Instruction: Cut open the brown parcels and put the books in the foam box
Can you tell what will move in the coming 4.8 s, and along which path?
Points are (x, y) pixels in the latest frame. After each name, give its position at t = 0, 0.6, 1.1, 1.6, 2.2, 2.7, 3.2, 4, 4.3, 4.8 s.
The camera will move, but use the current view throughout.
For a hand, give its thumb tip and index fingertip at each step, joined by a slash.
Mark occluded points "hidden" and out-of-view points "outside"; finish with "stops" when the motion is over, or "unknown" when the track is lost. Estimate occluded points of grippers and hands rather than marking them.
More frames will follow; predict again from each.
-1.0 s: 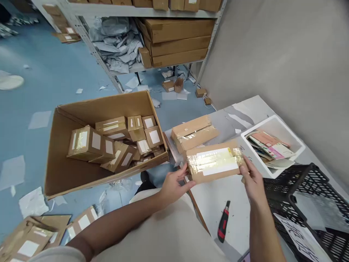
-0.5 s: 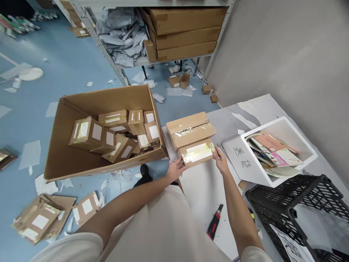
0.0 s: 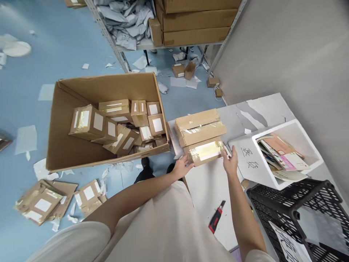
brown taped parcel with white label and white strip: (87, 122) (87, 122) (83, 121) (85, 98) (234, 216) (215, 193) (210, 188) stops
left hand: (195, 166)/(191, 154) (83, 127)/(91, 130) (77, 131)/(80, 131) (66, 108)/(76, 106) (211, 186)/(218, 171) (210, 181)/(210, 174) (200, 182)/(202, 173) (203, 176)/(204, 170) (202, 176)/(204, 168) (197, 180)/(199, 171)
right hand: (223, 151)/(232, 144) (121, 123)/(122, 120) (87, 108)/(88, 108) (104, 90)/(108, 87) (234, 254)/(246, 251) (215, 217)/(221, 212) (204, 210)/(216, 207) (221, 213)/(216, 207) (219, 214)/(215, 208) (208, 213)/(216, 208)

